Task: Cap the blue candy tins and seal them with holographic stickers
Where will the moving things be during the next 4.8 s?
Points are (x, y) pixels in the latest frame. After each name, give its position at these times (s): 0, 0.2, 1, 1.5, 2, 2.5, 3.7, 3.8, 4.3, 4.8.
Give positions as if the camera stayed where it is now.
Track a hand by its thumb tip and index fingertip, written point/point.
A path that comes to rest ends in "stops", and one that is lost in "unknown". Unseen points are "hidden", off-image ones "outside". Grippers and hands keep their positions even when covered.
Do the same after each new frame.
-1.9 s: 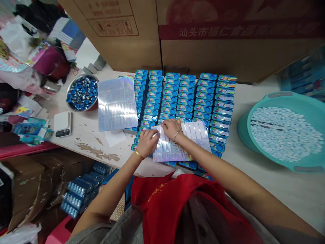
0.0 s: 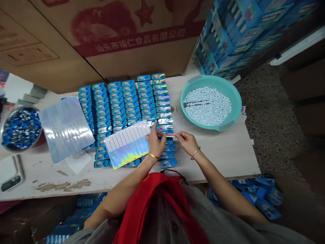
holographic sticker sheet with white backing: (129, 144) (129, 144) (129, 144) (129, 144) (129, 144) (129, 144) (127, 161) (126, 164) (96, 243) outside
holographic sticker strip: (170, 136) (172, 132) (167, 127) (170, 140) (172, 141) (169, 140) hidden hidden hidden hidden
left hand: (165, 135)/(156, 122) (166, 133)/(160, 119) (166, 131)/(162, 129) (164, 137)/(161, 139) (164, 141)/(164, 143) (163, 140)/(161, 137) (97, 174)/(92, 170) (93, 180)/(88, 173) outside (32, 237)/(32, 232)
right hand: (175, 134)/(175, 140) (176, 131)/(176, 136) (182, 127)/(178, 126) (177, 139)/(178, 146) (178, 141)/(180, 145) (175, 139)/(176, 141) (151, 161)/(153, 144) (153, 165)/(153, 147) outside/(78, 237) (85, 228)/(96, 226)

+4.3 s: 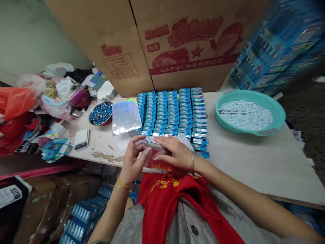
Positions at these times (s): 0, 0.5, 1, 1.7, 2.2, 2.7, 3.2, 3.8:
holographic sticker sheet with white backing: (158, 150) (142, 157) (158, 145) (161, 133) (163, 130) (161, 131) (163, 127) (163, 127)
holographic sticker strip: hidden hidden hidden hidden (174, 112) (179, 114) (184, 116) (212, 137)
left hand: (151, 150)/(147, 138) (135, 131)/(132, 132) (168, 131)/(167, 130) (174, 117)/(175, 116) (170, 114)/(171, 113) (172, 116)/(176, 110) (180, 115)/(169, 106) (207, 134)/(197, 121)
right hand: (156, 160)/(152, 142) (154, 141)/(157, 146) (171, 132)/(174, 135) (175, 113)/(177, 119) (176, 113)/(177, 117) (176, 112)/(176, 116) (195, 115)/(187, 121) (225, 134)/(215, 140)

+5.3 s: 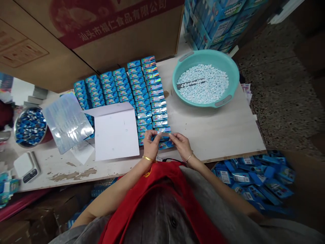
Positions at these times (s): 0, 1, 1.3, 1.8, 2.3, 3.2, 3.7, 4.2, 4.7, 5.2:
holographic sticker sheet with white backing: (116, 132) (116, 132) (116, 132) (114, 140) (114, 142) (115, 139) (118, 130) stops
holographic sticker strip: (165, 135) (163, 138) (158, 139) hidden hidden hidden hidden hidden hidden hidden
holographic sticker strip: hidden hidden hidden hidden hidden (121, 115) (144, 139) (169, 146) (169, 143) (167, 146)
left hand: (159, 133)/(158, 135) (160, 136)/(155, 132) (110, 91)/(111, 89) (118, 119)/(120, 121) (118, 125)/(122, 124) (114, 125)/(114, 114) (131, 141)/(116, 126) (163, 148)/(154, 132) (163, 147)/(156, 130) (162, 145)/(155, 132)
right hand: (174, 133)/(171, 138) (170, 133)/(172, 137) (167, 116)/(169, 114) (125, 117)/(127, 115) (123, 112)/(126, 116) (126, 109)/(128, 114) (150, 133)/(147, 134) (175, 145)/(175, 149) (175, 142)/(174, 142) (175, 142)/(175, 135)

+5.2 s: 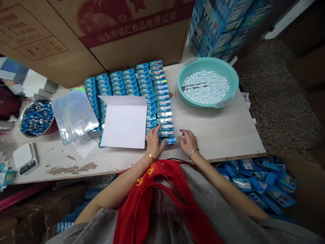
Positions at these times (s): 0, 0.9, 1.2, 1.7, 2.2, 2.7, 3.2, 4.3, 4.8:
blue candy tin: (170, 141) (178, 141) stops
blue candy tin: (149, 138) (149, 138) (149, 138) (153, 147) (154, 145) (155, 144) (157, 143) (154, 142) (149, 146)
holographic sticker strip: (170, 141) (177, 142) (177, 142) (177, 142) hidden hidden hidden hidden hidden
holographic sticker strip: hidden (137, 141) (138, 142) (144, 151) (153, 148) (154, 145) (156, 144) hidden hidden
left hand: (165, 138)/(160, 125) (134, 143)/(131, 145) (136, 145)/(134, 147) (143, 152)/(140, 153) (151, 148)/(147, 150) (151, 146)/(149, 148) (150, 146)/(150, 148) (155, 149)/(155, 139) (168, 141)/(169, 123)
right hand: (178, 137)/(178, 131) (153, 140)/(151, 134) (154, 140)/(152, 140) (159, 151)/(159, 149) (158, 145)/(162, 148) (158, 143)/(161, 147) (160, 141)/(160, 143) (160, 135)/(161, 135) (153, 90)/(157, 80)

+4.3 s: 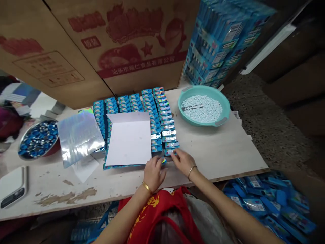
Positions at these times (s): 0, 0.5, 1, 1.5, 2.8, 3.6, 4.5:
teal basin of white candies: (204, 106) (204, 106) (204, 106) (204, 106) (204, 106) (201, 105) (215, 109)
blue candy tin: (162, 161) (157, 165) stops
blue candy tin: (170, 152) (173, 150) (175, 149) (177, 147) (179, 151) stops
blue candy tin: (172, 145) (171, 145) (170, 145) (178, 139) (181, 144) stops
left hand: (165, 168)/(165, 158) (177, 160)/(176, 142) (180, 159)/(179, 142) (189, 158)/(187, 142) (172, 133)/(170, 115) (172, 111)/(164, 109) (160, 90)/(152, 87)
right hand: (170, 153)/(171, 153) (160, 111)/(163, 103) (154, 103)/(154, 97) (158, 104)/(159, 98) (168, 111)/(168, 111) (194, 115)/(195, 116) (203, 120)/(207, 119)

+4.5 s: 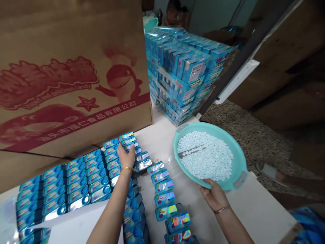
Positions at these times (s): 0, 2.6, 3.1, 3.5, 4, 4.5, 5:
holographic sticker sheet with white backing: (84, 227) outside outside outside outside outside outside
blue candy tin: (127, 136) (145, 134) stops
left hand: (133, 144)/(122, 141) (82, 226)/(85, 207) outside outside outside/(86, 239) outside/(85, 243) (76, 243)/(87, 229)
right hand: (201, 180)/(206, 177) (210, 182)/(204, 188) outside outside outside outside (87, 233)/(94, 233)

